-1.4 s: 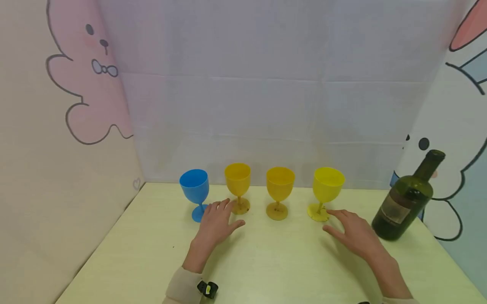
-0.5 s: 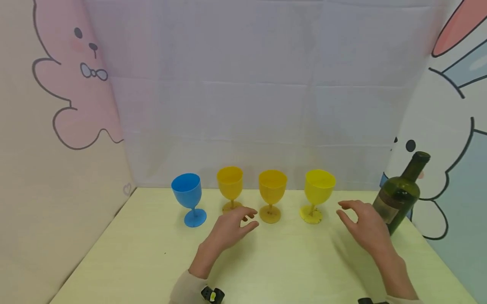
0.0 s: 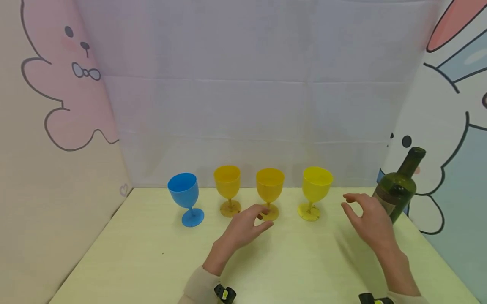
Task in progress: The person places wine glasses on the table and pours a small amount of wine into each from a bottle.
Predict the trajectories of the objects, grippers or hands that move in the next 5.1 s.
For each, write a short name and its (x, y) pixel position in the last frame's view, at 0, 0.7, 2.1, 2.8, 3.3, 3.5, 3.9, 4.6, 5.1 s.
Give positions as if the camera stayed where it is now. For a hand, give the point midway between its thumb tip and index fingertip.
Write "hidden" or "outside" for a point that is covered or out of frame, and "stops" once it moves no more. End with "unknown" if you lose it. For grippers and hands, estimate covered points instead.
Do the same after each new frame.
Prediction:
left hand: (270, 217) (290, 205) (305, 184) (309, 180) (311, 179) (314, 179) stops
right hand: (343, 202) (351, 198) (365, 192) (382, 185) (392, 185) (394, 185) (395, 185) (397, 186) (399, 189)

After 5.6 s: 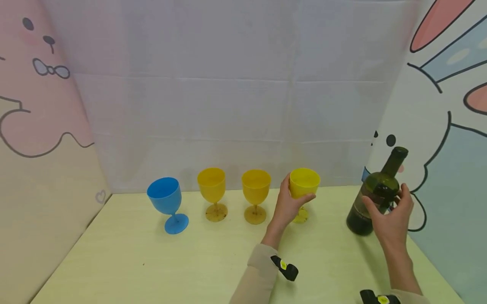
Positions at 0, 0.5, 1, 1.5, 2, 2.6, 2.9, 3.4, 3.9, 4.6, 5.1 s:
right hand: (384, 190) (383, 192) (379, 194) (378, 193) stops

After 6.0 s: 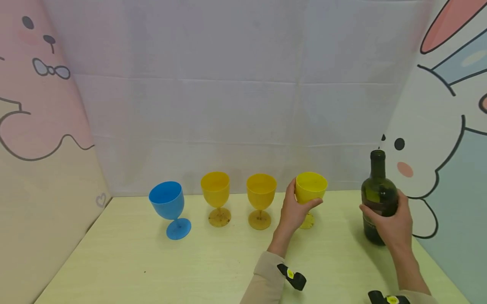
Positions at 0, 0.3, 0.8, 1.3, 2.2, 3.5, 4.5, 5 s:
dark green wine bottle: (379, 203) (378, 202) (378, 201) (376, 204) (388, 201) (395, 194) stops
right hand: (377, 196) (374, 195) (371, 198) (367, 199) (375, 198) (381, 193) stops

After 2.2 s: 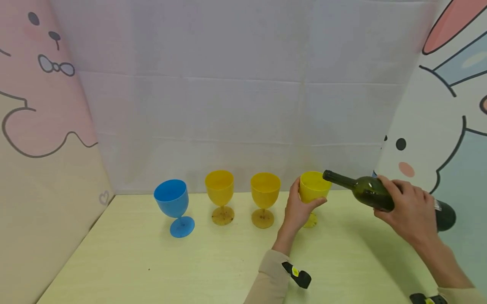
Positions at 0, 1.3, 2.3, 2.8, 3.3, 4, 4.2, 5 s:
dark green wine bottle: (390, 199) (397, 192) (399, 190) (397, 190) (396, 189) (394, 189) (393, 190) (389, 200)

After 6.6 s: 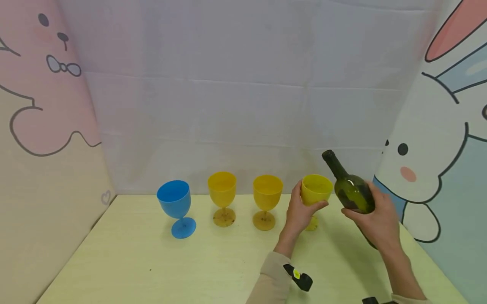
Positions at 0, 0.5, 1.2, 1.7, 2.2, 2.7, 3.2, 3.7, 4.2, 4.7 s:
left hand: (313, 189) (313, 190) (313, 189) (314, 190) (315, 186) (316, 189) (286, 183) (270, 181) (268, 182) (265, 187)
right hand: (352, 196) (351, 202) (357, 201) (359, 196) stops

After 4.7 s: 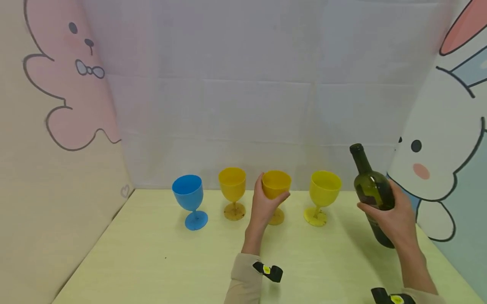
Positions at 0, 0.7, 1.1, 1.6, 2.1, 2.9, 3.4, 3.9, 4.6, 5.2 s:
dark green wine bottle: (377, 198) (374, 196) (366, 192) (358, 191) (351, 187) (345, 179) (343, 178) (343, 178) (347, 183) (346, 182)
right hand: (370, 191) (366, 190) (359, 189) (349, 188) (340, 184) (333, 177) (330, 175) (330, 177) (332, 183) (331, 183)

